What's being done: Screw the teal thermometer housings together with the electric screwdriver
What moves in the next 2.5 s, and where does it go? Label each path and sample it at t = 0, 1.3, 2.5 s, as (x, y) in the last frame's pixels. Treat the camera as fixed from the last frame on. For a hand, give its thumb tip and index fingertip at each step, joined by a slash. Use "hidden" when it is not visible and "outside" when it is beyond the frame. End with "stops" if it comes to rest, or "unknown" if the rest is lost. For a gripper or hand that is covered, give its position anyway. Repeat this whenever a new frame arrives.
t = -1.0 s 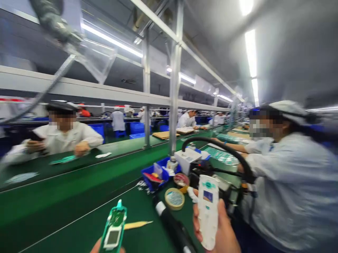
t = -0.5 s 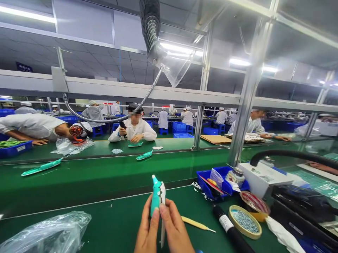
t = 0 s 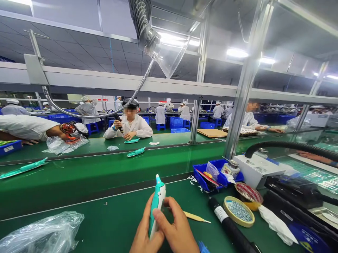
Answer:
teal thermometer housing: (155, 205) (156, 210) (158, 215)
white thermometer front cover: (160, 207) (160, 212) (161, 217)
left hand: (160, 214)/(156, 194) (168, 211)/(164, 211) (170, 213)/(167, 225)
right hand: (155, 208)/(156, 206) (166, 196)/(164, 195) (166, 197)/(170, 184)

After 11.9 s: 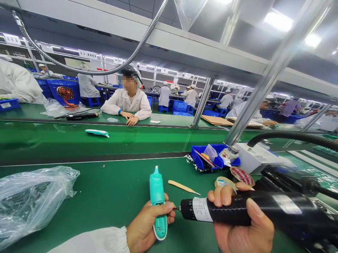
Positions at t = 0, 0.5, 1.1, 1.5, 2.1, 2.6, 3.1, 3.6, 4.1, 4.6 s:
black electric screwdriver: (248, 209) (248, 210) (248, 215) (232, 209) (225, 210) (322, 212) (270, 186) (301, 203) (251, 216) (248, 216)
left hand: (173, 203)/(168, 196) (174, 199)/(169, 197) (165, 184)/(171, 201) (165, 184)/(172, 203) (165, 184)/(172, 205) (180, 203)/(174, 201) unknown
right hand: (252, 199)/(240, 190) (252, 201)/(241, 191) (248, 202)/(236, 191) (222, 200)/(216, 187) (212, 204)/(209, 196) (294, 188)/(309, 187) (257, 173)/(264, 173) (281, 183)/(290, 182) (263, 202)/(251, 196) (251, 202)/(242, 197)

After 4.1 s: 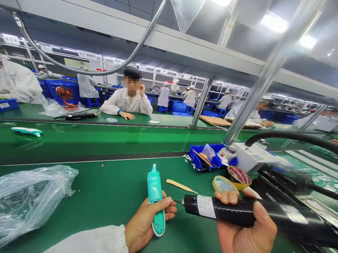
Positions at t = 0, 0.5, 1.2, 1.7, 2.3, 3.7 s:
black electric screwdriver: (246, 212) (242, 212) (249, 227) (247, 225) (239, 244) (234, 239)
right hand: (256, 198)/(246, 193) (245, 198)/(237, 194) (251, 218)/(239, 201) (250, 216)/(239, 202) (237, 237)/(228, 213) (241, 237)/(229, 216)

